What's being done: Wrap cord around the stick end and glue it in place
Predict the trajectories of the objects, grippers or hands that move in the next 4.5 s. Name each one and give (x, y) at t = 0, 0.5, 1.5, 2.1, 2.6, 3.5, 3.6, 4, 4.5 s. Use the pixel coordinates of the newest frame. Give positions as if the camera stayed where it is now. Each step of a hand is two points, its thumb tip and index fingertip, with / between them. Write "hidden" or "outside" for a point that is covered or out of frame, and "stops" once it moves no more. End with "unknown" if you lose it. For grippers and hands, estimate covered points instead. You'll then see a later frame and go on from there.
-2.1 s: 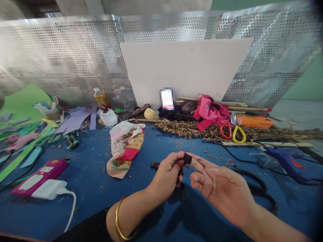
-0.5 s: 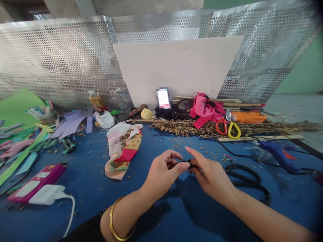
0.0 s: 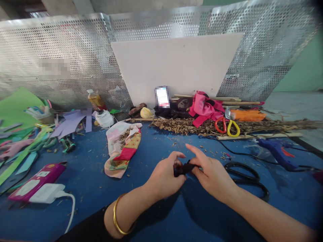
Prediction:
black fabric strip: (183, 169) (182, 168) (192, 171) (185, 157) (182, 156) (181, 154) (181, 155) (182, 154) (179, 158)
left hand: (182, 177)/(185, 159) (182, 169)/(188, 171) (183, 169)/(184, 175) (185, 160)/(188, 165) (184, 161)/(181, 177) (180, 161)/(182, 173) (179, 162)/(183, 173) (181, 156)/(185, 167) (185, 168)/(181, 179)
right hand: (195, 166)/(185, 145) (189, 175)/(179, 153) (190, 177)/(184, 168) (204, 157)/(186, 154) (208, 162)/(183, 151) (189, 181)/(185, 140) (188, 181)/(186, 140) (189, 177)/(186, 140) (188, 179)/(182, 144)

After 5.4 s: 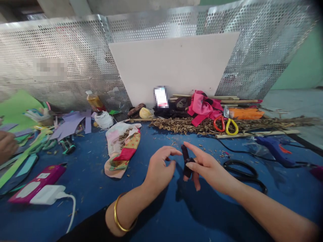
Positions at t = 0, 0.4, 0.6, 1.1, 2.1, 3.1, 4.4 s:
black fabric strip: (187, 165) (187, 170) (184, 169) (180, 159) (183, 156) (186, 163) (184, 169)
left hand: (172, 162)/(180, 154) (182, 165)/(193, 164) (180, 160)/(189, 163) (177, 165)/(181, 171) (184, 163)/(189, 173) (176, 154)/(177, 157) (187, 172)/(188, 170)
right hand: (185, 162)/(183, 143) (185, 166)/(178, 150) (186, 166)/(177, 151) (188, 178)/(179, 145) (194, 177)/(183, 141) (186, 162)/(181, 142) (186, 172)/(177, 165)

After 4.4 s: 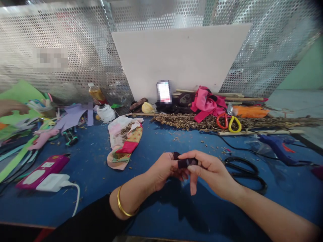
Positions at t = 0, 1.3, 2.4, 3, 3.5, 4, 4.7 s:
black fabric strip: (186, 163) (183, 153) (186, 154) (188, 154) (189, 156) (192, 159) (193, 157)
left hand: (189, 166)/(190, 165) (187, 159)/(186, 170) (193, 159)/(192, 174) (199, 166)/(197, 177) (193, 168)/(185, 149) (188, 165)/(195, 155) (193, 166)/(199, 166)
right hand: (188, 165)/(179, 159) (191, 177)/(181, 140) (190, 161)/(183, 139) (191, 159)/(183, 140) (195, 158)/(185, 139) (193, 158)/(183, 143) (197, 161)/(187, 141)

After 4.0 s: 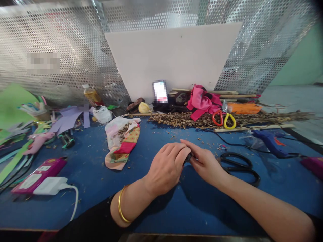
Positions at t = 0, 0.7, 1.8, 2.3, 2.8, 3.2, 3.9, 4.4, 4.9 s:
black fabric strip: (189, 156) (189, 154) (249, 167) (239, 172) (221, 181) (221, 187) (230, 173) (228, 166) (223, 163)
left hand: (184, 162)/(191, 152) (189, 163)/(194, 162) (261, 174)/(246, 182) (239, 160)/(232, 176) (235, 173)/(222, 165) (232, 175)/(222, 173) (228, 172)/(232, 171) (223, 166)/(225, 173) (221, 168)/(222, 180)
right hand: (189, 156)/(179, 141) (193, 158)/(183, 139) (251, 171)/(262, 148) (237, 179)/(244, 153) (224, 180)/(223, 150) (224, 193)/(217, 164) (236, 175)/(223, 166) (246, 174)/(235, 162) (228, 178)/(220, 152)

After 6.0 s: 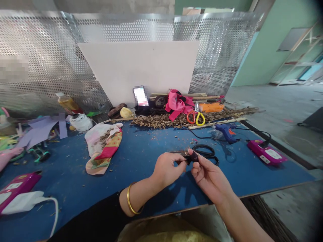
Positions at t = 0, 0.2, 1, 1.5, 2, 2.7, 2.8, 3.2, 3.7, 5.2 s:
black fabric strip: (193, 157) (194, 158) (247, 160) (259, 164) (245, 162) (226, 143) (226, 143) (221, 142) (218, 142) (216, 142)
blue hot glue gun: (226, 132) (226, 132) (226, 132) (226, 128) (194, 120) (179, 138) (177, 140) (183, 147) stops
left hand: (185, 162)/(187, 171) (185, 163)/(188, 168) (230, 135)/(225, 140) (238, 135)/(232, 139) (205, 140)/(200, 138) (181, 145)/(180, 150) (182, 147)/(180, 152) (190, 153)/(191, 160) (192, 156)/(192, 164) (193, 156)/(188, 165)
right hand: (197, 157)/(193, 151) (199, 157)/(195, 150) (275, 165)/(249, 152) (287, 169)/(260, 155) (267, 164)/(248, 153) (250, 150)/(244, 135) (249, 149)/(240, 133) (240, 147)/(229, 133) (236, 146)/(229, 133) (236, 145)/(225, 132)

